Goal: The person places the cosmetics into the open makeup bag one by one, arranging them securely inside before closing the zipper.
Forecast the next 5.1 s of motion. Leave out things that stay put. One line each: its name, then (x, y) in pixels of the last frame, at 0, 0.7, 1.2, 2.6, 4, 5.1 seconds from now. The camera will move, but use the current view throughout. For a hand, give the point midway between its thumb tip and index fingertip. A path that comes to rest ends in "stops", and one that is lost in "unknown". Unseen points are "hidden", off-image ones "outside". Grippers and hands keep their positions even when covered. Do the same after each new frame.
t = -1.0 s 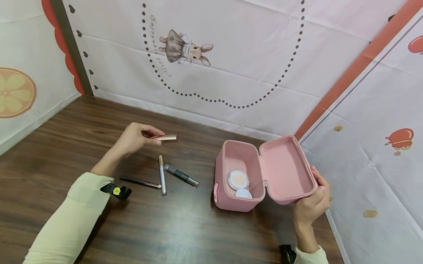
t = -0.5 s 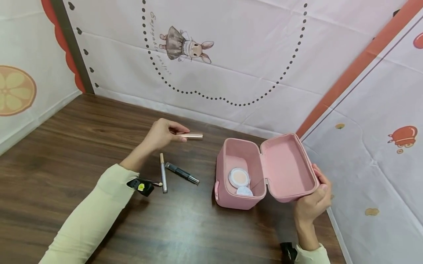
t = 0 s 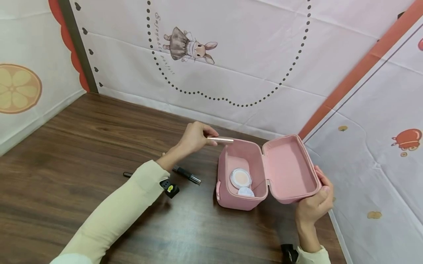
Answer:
rose-gold lipstick tube: (221, 139) (235, 145) (246, 149) (245, 164) (244, 165) (240, 164)
left hand: (215, 140) (230, 144) (239, 147) (246, 161) (244, 163) (224, 141)

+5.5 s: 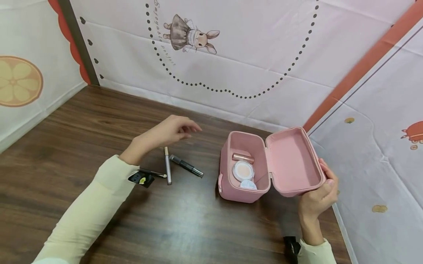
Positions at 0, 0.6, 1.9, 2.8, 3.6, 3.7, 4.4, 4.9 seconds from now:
dark gray makeup stick: (187, 166) (187, 166) (189, 166) (192, 166) (209, 152) (211, 151) (227, 148) (235, 157)
left hand: (192, 133) (167, 149) (176, 160) (182, 156) (194, 140) (196, 138) (218, 129) (236, 136)

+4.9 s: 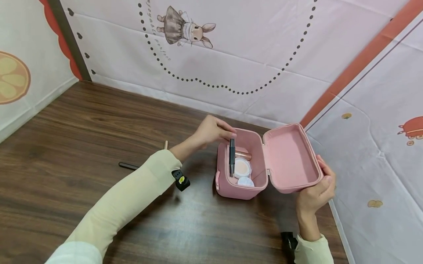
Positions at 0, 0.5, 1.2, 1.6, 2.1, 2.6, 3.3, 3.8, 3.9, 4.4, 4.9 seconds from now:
dark gray makeup stick: (232, 156) (233, 162) (233, 167) (231, 168) (229, 168) hidden hidden hidden hidden hidden hidden
left hand: (233, 134) (239, 145) (241, 159) (232, 152) (236, 152) (232, 155) (229, 157) (227, 143) (217, 138) (165, 140) (135, 157)

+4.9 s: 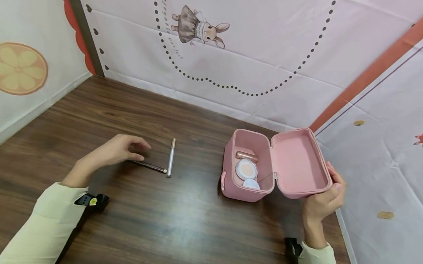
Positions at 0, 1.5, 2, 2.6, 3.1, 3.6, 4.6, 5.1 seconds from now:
thin dark makeup brush: (148, 166) (148, 166) (149, 163) (147, 156) (148, 147) (166, 135) (230, 136) (247, 147)
left hand: (144, 153) (136, 164) (136, 158) (135, 146) (139, 133) (157, 119) (226, 117) (248, 129)

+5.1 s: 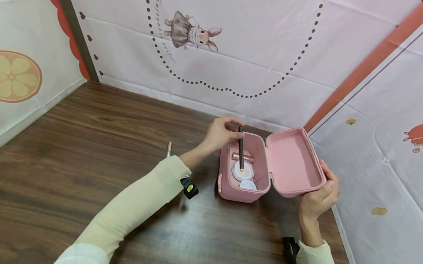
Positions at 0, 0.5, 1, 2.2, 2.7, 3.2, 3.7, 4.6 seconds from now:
thin dark makeup brush: (241, 148) (240, 160) (238, 169) (234, 171) (232, 172) (232, 173) (232, 173) hidden
left hand: (242, 130) (246, 145) (245, 154) (245, 155) (244, 156) (238, 158) (209, 135) (171, 145)

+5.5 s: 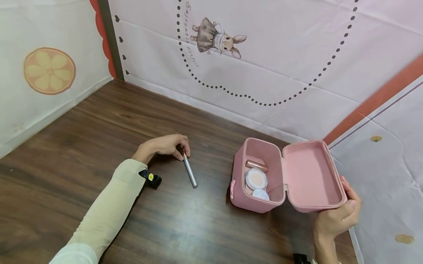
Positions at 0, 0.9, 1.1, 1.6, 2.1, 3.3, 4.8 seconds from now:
silver cosmetic pen with gold tip: (189, 169) (198, 165) (199, 164) (201, 159) (202, 161) (214, 158) (254, 162)
left hand: (183, 159) (188, 151) (189, 148) (192, 143) (195, 142) (208, 138) (257, 142)

